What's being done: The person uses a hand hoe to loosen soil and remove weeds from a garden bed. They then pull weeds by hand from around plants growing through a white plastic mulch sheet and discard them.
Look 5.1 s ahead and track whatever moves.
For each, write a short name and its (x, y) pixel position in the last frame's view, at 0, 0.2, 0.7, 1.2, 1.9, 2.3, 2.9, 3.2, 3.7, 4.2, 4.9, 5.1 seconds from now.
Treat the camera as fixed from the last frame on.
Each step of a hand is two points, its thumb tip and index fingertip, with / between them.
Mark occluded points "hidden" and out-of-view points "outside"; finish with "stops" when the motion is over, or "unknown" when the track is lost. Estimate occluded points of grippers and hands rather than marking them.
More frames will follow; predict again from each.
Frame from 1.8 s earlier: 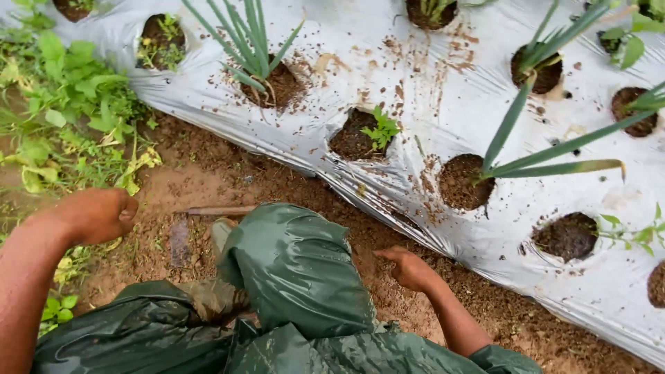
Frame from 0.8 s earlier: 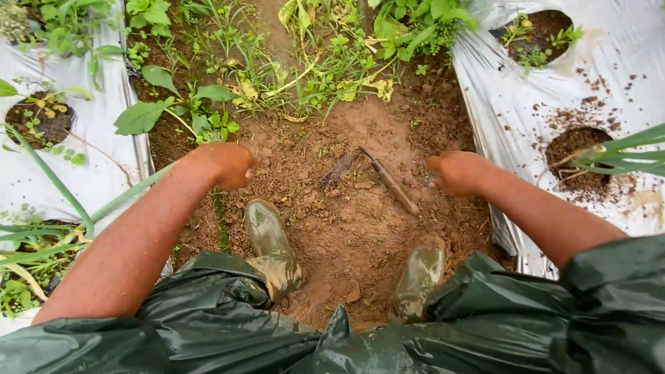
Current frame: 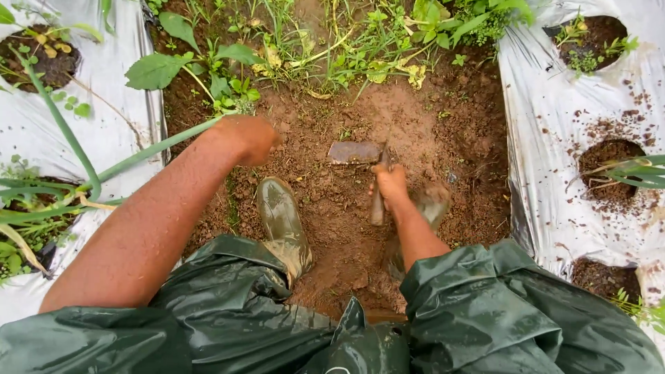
hand hoe with wooden handle: (381, 164) (390, 147) (384, 112) (382, 117) (417, 97) (417, 100) (418, 89) (418, 83) (447, 88) (432, 114) (435, 94) (389, 121)
left hand: (265, 156)/(271, 156) (265, 134)/(272, 136) (308, 123)/(318, 122) (315, 117)/(321, 109) (318, 120)/(323, 114) (323, 118)/(326, 115) (324, 115)/(326, 111) (325, 116)/(328, 111) (328, 115)/(333, 110) (327, 119)/(332, 112) stops
right hand: (374, 169)/(384, 170) (380, 149)/(383, 152) (371, 117)/(374, 116) (370, 128)/(372, 127) (406, 100)/(413, 102) (403, 106)/(408, 106) (404, 95)/(409, 98) (407, 85)/(407, 87) (432, 92)/(445, 93) (412, 116)/(427, 121) (417, 96)/(431, 97) (373, 130)/(377, 130)

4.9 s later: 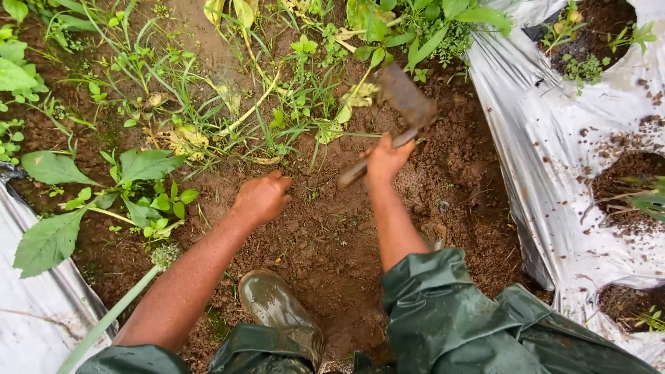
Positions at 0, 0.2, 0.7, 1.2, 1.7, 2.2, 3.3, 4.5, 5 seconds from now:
hand hoe with wooden handle: (405, 133) (361, 186) (407, 146) (430, 168) (425, 161) (395, 167) (352, 138) (376, 129) (333, 142)
bunch of grassy weeds with yellowed leaves: (332, 123) (332, 123) (332, 123) (332, 123) (332, 123) (332, 123) (286, 146) (286, 146) (278, 148)
left hand: (286, 199)/(289, 186) (289, 197)/(290, 184) (287, 198)/(291, 189) (288, 198)/(289, 188) (287, 199)/(288, 186) (289, 186)/(296, 170) (292, 140)/(291, 135) (286, 163)/(284, 165) (282, 168)/(281, 169)
right hand: (384, 135)/(401, 130) (345, 195)/(350, 192) (388, 152)/(403, 147) (408, 173)/(428, 168) (405, 163)/(418, 160) (377, 172)/(387, 170) (341, 151)/(348, 146) (363, 141)/(370, 135) (324, 156)/(328, 148)

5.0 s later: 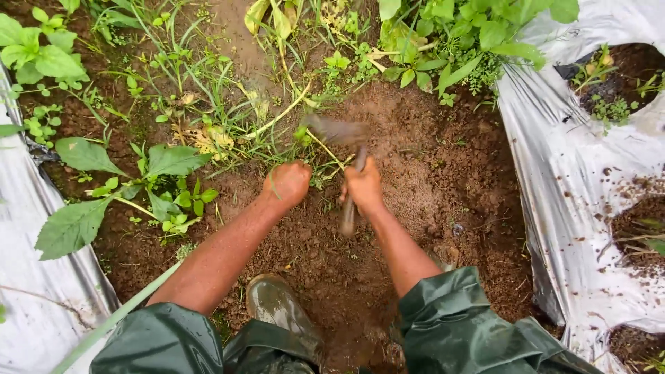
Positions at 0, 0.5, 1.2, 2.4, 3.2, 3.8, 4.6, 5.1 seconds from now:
hand hoe with wooden handle: (357, 156) (381, 165) (393, 189) (349, 189) (334, 193) (340, 196) (314, 183) (326, 170)
bunch of grassy weeds with yellowed leaves: (316, 161) (315, 173) (343, 186) (266, 235) (262, 234) (268, 211) stops
left hand: (302, 176)/(301, 177) (300, 191)/(295, 195) (321, 197)/(346, 179) (258, 239)/(262, 234) (257, 237)/(260, 236) (255, 217)/(258, 209) (242, 209)/(253, 193) (244, 202)/(252, 214)
right hand: (347, 169)/(351, 161) (365, 177)/(368, 171) (373, 216)/(378, 213) (336, 225)/(339, 219) (323, 227)/(327, 224) (328, 234)/(331, 229) (305, 219)/(308, 215) (306, 198)/(308, 196)

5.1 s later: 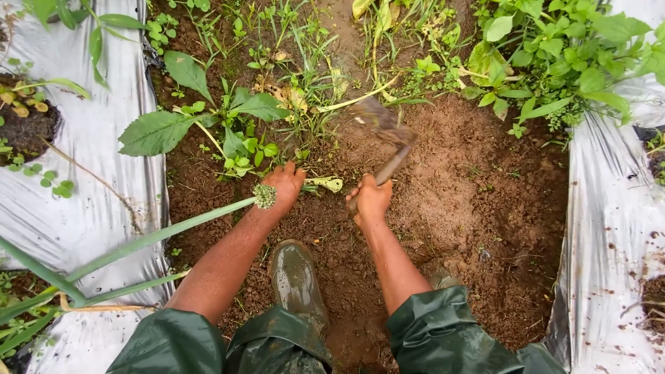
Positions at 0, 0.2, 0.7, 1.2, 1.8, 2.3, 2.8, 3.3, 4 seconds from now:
hand hoe with wooden handle: (394, 158) (360, 165) (355, 154) (376, 164) (359, 140) (377, 126) (353, 116) (362, 120) (353, 137)
bunch of grassy weeds with yellowed leaves: (311, 183) (310, 183) (305, 180) (304, 182) (306, 177) (307, 170) stops
left hand: (292, 169)/(296, 182) (292, 174)/(294, 180) (281, 181)/(288, 184) (282, 171)/(287, 176) (284, 174)/(289, 175) (287, 174)/(289, 173) (295, 168)/(286, 165) (289, 170)/(285, 166) (278, 186)/(270, 185)
right hand: (366, 178)/(367, 177) (346, 196)/(348, 191) (339, 185)/(341, 184) (353, 186)/(356, 186) (342, 171)/(346, 168) (351, 155)/(351, 151) (333, 147)/(338, 146) (339, 143)/(336, 147) (338, 170)/(341, 169)

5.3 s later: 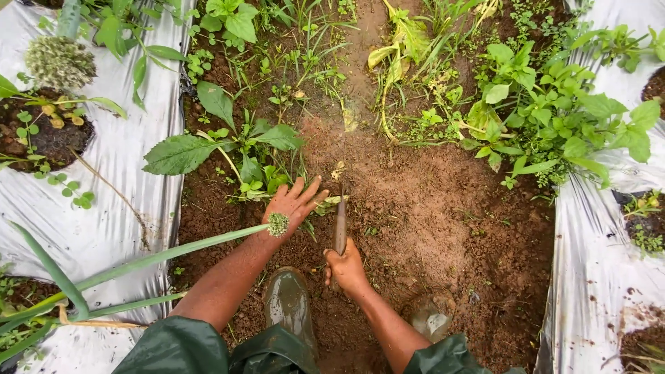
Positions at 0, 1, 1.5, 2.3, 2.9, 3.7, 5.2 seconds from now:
hand hoe with wooden handle: (341, 218) (395, 209) (356, 186) (310, 188) (328, 191) (297, 171) (366, 180)
bunch of grassy weeds with yellowed leaves: (316, 202) (317, 232) (265, 224) (239, 191) (254, 173) (224, 176) (280, 229)
broad-leaved weed: (226, 140) (226, 140) (226, 140) (226, 140) (226, 127) (210, 132) (256, 201)
left hand: (287, 186)/(306, 178) (309, 228)/(322, 224) (294, 215)/(266, 215) (250, 184)/(248, 182) (262, 170)/(266, 159) (241, 157)/(242, 154) (281, 251)/(281, 230)
right hand: (329, 251)/(333, 245) (369, 234)/(373, 233) (333, 212)/(338, 206) (297, 222)/(301, 215) (308, 223)/(313, 218) (283, 201)/(288, 197) (346, 214)/(350, 208)

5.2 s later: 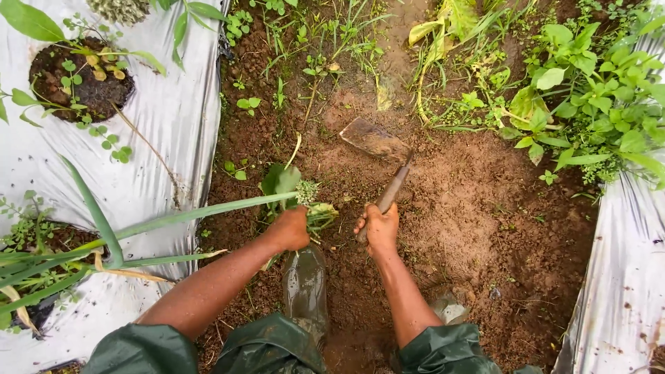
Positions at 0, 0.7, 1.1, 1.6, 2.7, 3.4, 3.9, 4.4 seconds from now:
bunch of grassy weeds with yellowed leaves: (301, 215) (303, 215) (306, 227) (306, 227) (306, 227) (306, 227) (306, 227) (314, 230)
broad-leaved weed: (281, 185) (292, 180) (306, 191) stops
left hand: (301, 237)/(302, 216) (303, 231)/(311, 216) (260, 167)/(260, 159) (289, 174)/(280, 175) (285, 125)/(284, 128) (275, 138)/(278, 146) (294, 161)/(287, 162) (323, 218)/(320, 214)
right hand: (371, 207)/(376, 201) (361, 205)/(367, 203) (370, 204)/(376, 200) (368, 205)/(373, 200) (373, 198)/(380, 194) (378, 200)/(386, 198) (378, 205)/(386, 202) (380, 211)/(388, 208)

